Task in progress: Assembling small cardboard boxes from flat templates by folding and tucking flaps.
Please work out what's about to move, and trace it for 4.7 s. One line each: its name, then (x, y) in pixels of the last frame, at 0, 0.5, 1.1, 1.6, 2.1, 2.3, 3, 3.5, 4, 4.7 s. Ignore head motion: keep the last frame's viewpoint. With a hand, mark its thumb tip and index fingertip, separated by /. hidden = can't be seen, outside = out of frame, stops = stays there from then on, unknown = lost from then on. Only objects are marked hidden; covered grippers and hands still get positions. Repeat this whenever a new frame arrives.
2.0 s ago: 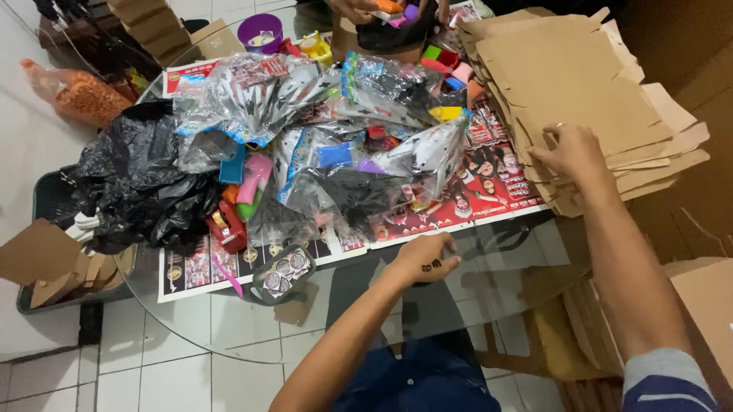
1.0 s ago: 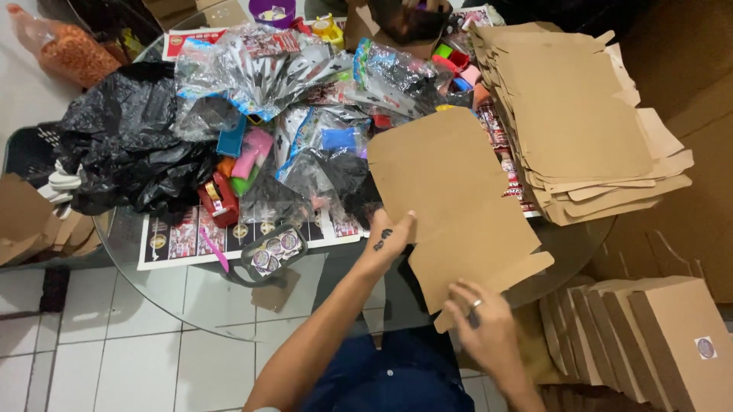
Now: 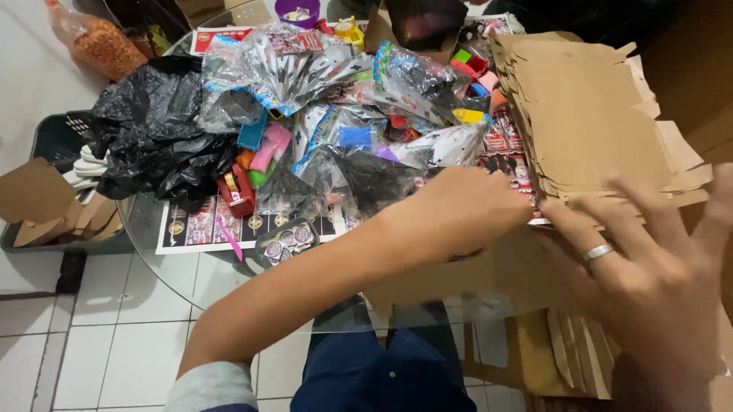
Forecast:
brown cardboard box template: (481, 263) (516, 251) (428, 169) (416, 185) (423, 195) (452, 187) (443, 244) (414, 265) (409, 248) (400, 271)
left hand: (488, 216)/(488, 215) (478, 173)/(475, 177) (484, 219)/(495, 193) (466, 270)/(460, 268) (448, 255)/(442, 245) (405, 246)/(385, 222) (391, 237)/(377, 222) (359, 237)/(347, 208) (377, 224)/(405, 202) (397, 232)/(411, 250)
right hand: (548, 230)/(555, 200) (582, 252)/(589, 236) (518, 228)/(528, 215) (552, 239)/(494, 172) (486, 239)/(464, 189) (464, 244)/(478, 194) (438, 244)/(447, 209) (421, 226)/(423, 210) (425, 206)/(422, 203) (423, 213)/(416, 200)

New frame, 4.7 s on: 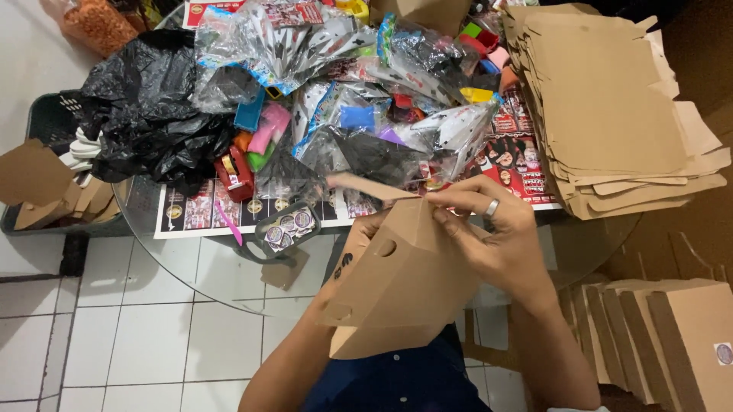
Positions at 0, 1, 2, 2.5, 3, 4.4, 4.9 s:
brown cardboard box template: (407, 269) (431, 178) (454, 240) (454, 254) (434, 277) (448, 219) (427, 236)
left hand: (405, 229)/(419, 248) (399, 255)/(396, 239) (388, 213)/(394, 205) (399, 238)/(396, 233) (437, 249)/(429, 248) (382, 227)/(373, 261) (379, 214)/(373, 244)
right hand: (434, 213)/(427, 198) (442, 256)/(444, 189) (513, 247)/(504, 232) (516, 239)/(508, 228) (446, 261)/(445, 253) (508, 200)/(509, 197) (474, 217)/(484, 235)

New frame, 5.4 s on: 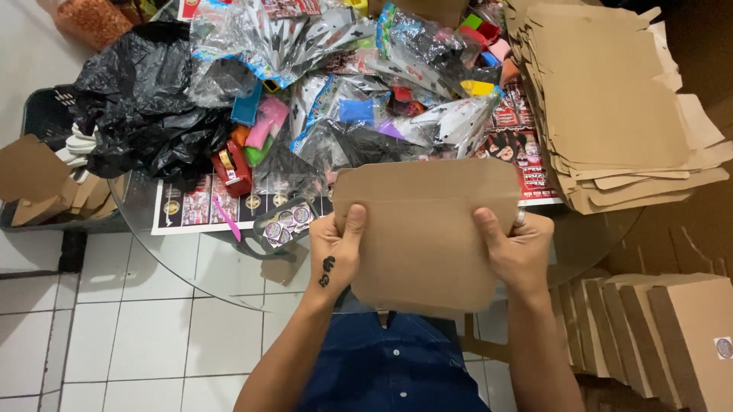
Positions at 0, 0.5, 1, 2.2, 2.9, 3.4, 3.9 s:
brown cardboard box template: (421, 235) (422, 235) (432, 216) (544, 148) (406, 195) (398, 239) (405, 247)
left hand: (358, 208)/(367, 242) (343, 197)/(366, 230) (382, 212)/(380, 202) (433, 383)/(403, 257) (332, 216)/(333, 210) (341, 196)/(345, 192) (346, 198)/(355, 172)
right hand: (485, 209)/(488, 242) (491, 208)/(495, 240) (490, 202)/(495, 201) (613, 167)/(664, 102) (522, 164)/(528, 148) (491, 159)/(468, 156) (465, 173)/(459, 171)

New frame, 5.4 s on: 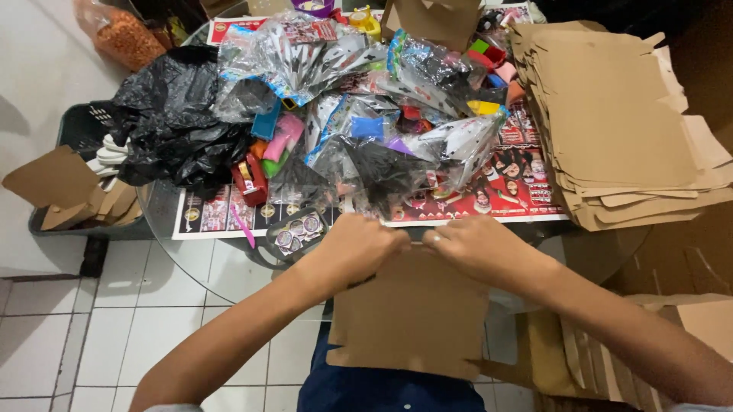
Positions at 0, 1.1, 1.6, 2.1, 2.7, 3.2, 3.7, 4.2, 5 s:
brown cardboard box template: (410, 298) (415, 285) (412, 288) (415, 293) (413, 290) (412, 279) (416, 274) (415, 243) (414, 250)
left hand: (399, 246)/(388, 248) (367, 220)/(372, 208) (342, 197)/(384, 204) (389, 229)/(387, 213) (397, 241)/(396, 239) (387, 248)/(391, 248) (385, 237)/(384, 248) (364, 222)/(367, 231) (366, 236)/(366, 246)
right hand: (429, 247)/(435, 240) (474, 250)/(472, 215) (442, 213)/(435, 212) (404, 214)/(392, 195) (395, 199)/(392, 203) (398, 214)/(412, 213) (386, 206)/(380, 187) (492, 216)/(482, 216) (463, 190)/(477, 227)

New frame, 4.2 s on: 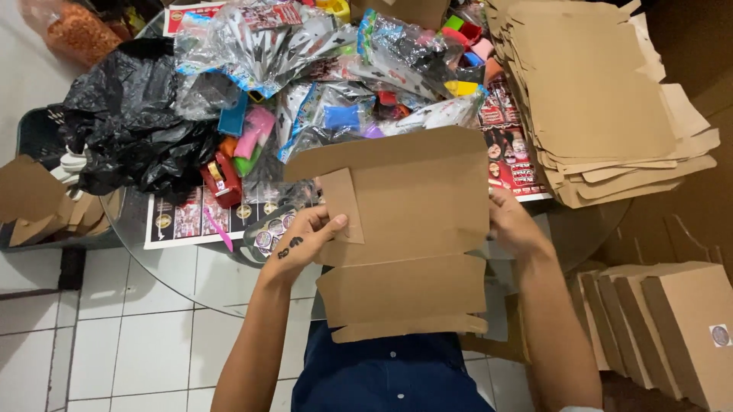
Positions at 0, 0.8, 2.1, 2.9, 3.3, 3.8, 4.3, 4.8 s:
brown cardboard box template: (401, 235) (398, 243) (392, 232) (405, 223) (416, 254) (406, 249) (406, 235) (406, 243)
left hand: (345, 217)/(350, 226) (349, 231)/(350, 242) (346, 217)/(349, 216) (343, 224)/(337, 212) (343, 230)/(344, 211) (338, 224)/(342, 207) (356, 232)/(344, 196) (357, 218)/(350, 201)
right hand: (478, 201)/(468, 202) (445, 177)/(462, 215) (434, 233)/(434, 201) (454, 210)/(460, 198) (468, 220)/(466, 207) (462, 217)/(462, 199) (454, 205)/(462, 197) (463, 208)/(469, 201)

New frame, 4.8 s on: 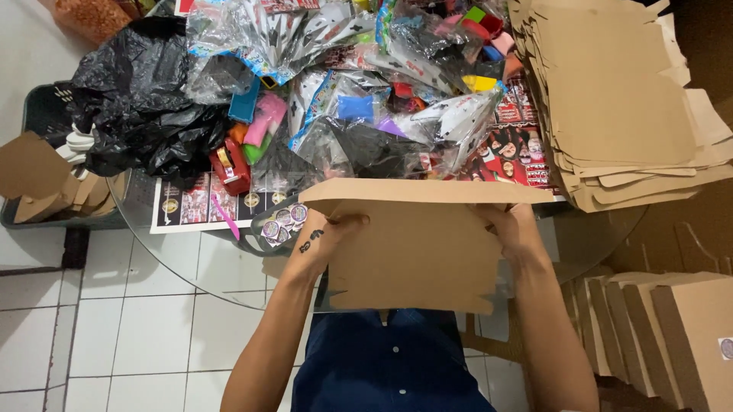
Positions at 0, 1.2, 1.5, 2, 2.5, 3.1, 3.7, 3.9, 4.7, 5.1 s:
brown cardboard box template: (415, 238) (410, 205) (411, 203) (414, 196) (434, 264) (413, 245) (413, 251) (418, 249) (429, 282) (420, 281)
left hand: (367, 211)/(360, 194) (371, 224)/(364, 214) (371, 221)/(364, 218) (370, 213)/(366, 211) (358, 221)/(361, 205) (338, 200)/(346, 189) (324, 192)/(338, 184) (343, 200)/(347, 178) (391, 261)/(394, 258) (367, 251)/(368, 255)
right hand: (473, 205)/(480, 198) (462, 220)/(462, 206) (459, 216)/(462, 204) (460, 216)/(465, 198) (478, 221)/(470, 199) (507, 193)/(479, 180) (470, 225)/(469, 190) (472, 224)/(471, 202) (450, 265)/(445, 259) (470, 250)/(467, 255)

